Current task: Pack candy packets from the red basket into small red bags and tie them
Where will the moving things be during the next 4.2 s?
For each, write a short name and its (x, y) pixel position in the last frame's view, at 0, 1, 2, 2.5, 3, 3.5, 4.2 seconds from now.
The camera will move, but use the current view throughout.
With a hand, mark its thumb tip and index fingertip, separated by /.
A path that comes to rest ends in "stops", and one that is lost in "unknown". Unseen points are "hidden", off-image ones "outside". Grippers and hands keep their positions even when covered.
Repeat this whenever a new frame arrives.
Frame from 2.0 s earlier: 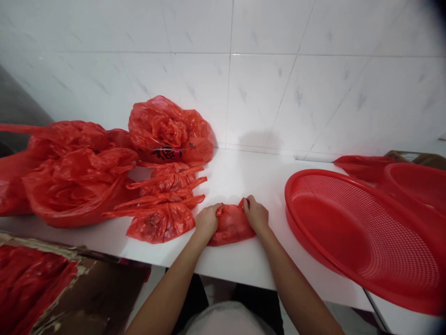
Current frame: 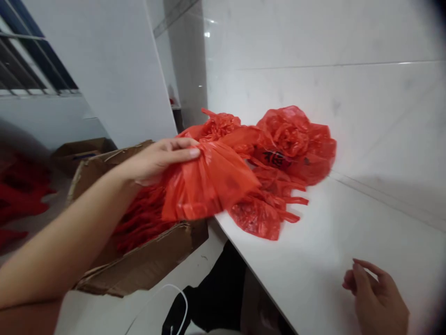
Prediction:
small filled red bag: (208, 181) (132, 177) hidden hidden hidden hidden hidden
small filled red bag: (256, 217) (256, 217) (255, 216) (225, 161) (128, 188) (139, 179) hidden
left hand: (199, 153)/(203, 154) (130, 168)/(128, 165) (251, 205)/(254, 196) (204, 157)/(208, 158) (136, 174)/(134, 174) (141, 156)/(141, 153) (248, 185)/(249, 185)
right hand: (353, 264)/(354, 263) (190, 217)/(191, 205) (189, 216)/(196, 192) (191, 213)/(193, 206) stops

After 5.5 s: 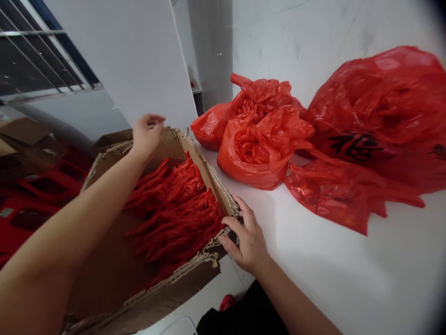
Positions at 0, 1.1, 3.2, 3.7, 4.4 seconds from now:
small filled red bag: (334, 195) (348, 239) hidden hidden hidden
small filled red bag: (338, 172) (338, 172) (353, 188) (350, 191) (303, 194)
left hand: (166, 126)/(169, 122) (358, 234)/(355, 213) (354, 185)/(356, 172) (368, 190)/(359, 166) (373, 159)/(330, 154)
right hand: (220, 237)/(222, 223) (226, 242)/(226, 209) (216, 240)/(219, 220) (217, 239)/(219, 222) (221, 241)/(223, 215)

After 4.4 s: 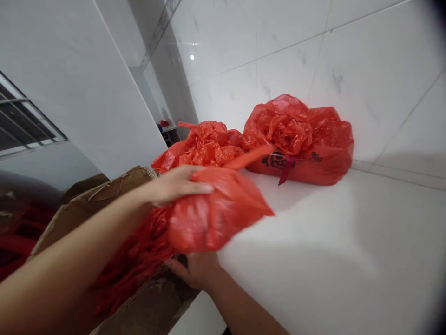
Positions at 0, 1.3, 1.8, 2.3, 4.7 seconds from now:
bundle of empty red bags: (209, 134) (209, 134) (209, 134) (209, 134) (193, 128)
right hand: (165, 266)/(172, 242) (169, 262)/(174, 251) (168, 263)/(174, 251) (166, 265)/(174, 250) (262, 183)/(261, 189)

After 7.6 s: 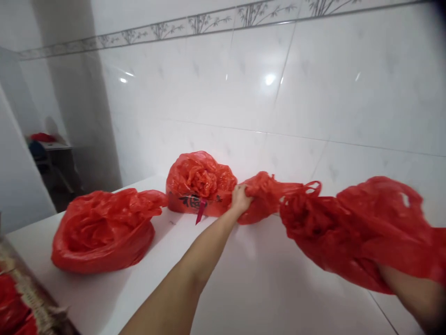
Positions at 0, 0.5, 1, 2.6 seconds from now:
medium stuffed red bag: (259, 198) (238, 193) (242, 197) (239, 200)
bundle of empty red bags: hidden (302, 216) (308, 212) (286, 241)
left hand: (254, 192)/(252, 187) (234, 191)/(229, 186) (249, 207)/(234, 184) (274, 287)/(269, 260)

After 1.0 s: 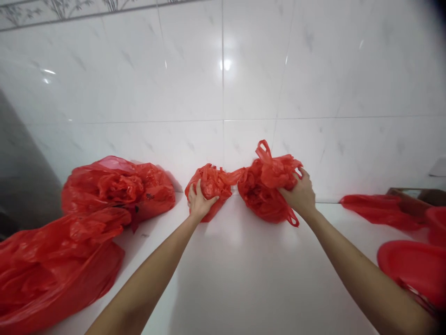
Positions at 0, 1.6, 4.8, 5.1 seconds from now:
bundle of empty red bags: (268, 188) (259, 223) (248, 228) (248, 228)
crumpled wad of red bags: hidden (242, 257) (289, 227) (305, 215)
left hand: (218, 198)/(199, 180) (250, 263)/(243, 240) outside/(200, 331) (215, 285)/(217, 275)
right hand: (276, 185)/(287, 173) (263, 272)/(262, 249) (291, 229)/(292, 223) (307, 217)/(313, 213)

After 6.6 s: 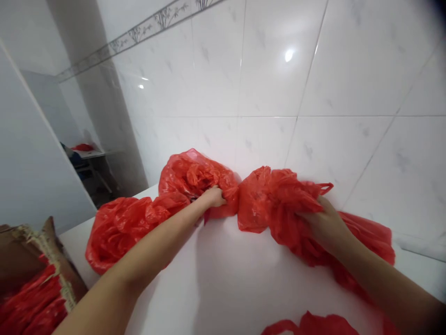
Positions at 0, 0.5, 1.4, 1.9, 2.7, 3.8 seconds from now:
large red bag with black character: (199, 184) (213, 197) (217, 190) (213, 192) (208, 182) (212, 192)
crumpled wad of red bags: (293, 209) (247, 165) hidden hidden hidden hidden
left hand: (226, 200)/(223, 196) (198, 169)/(196, 168) (181, 139)/(177, 142) (176, 131)/(172, 138) (218, 209)/(220, 202) (343, 324)/(326, 287)
right hand: (287, 205)/(293, 207) (248, 166)/(249, 156) unknown

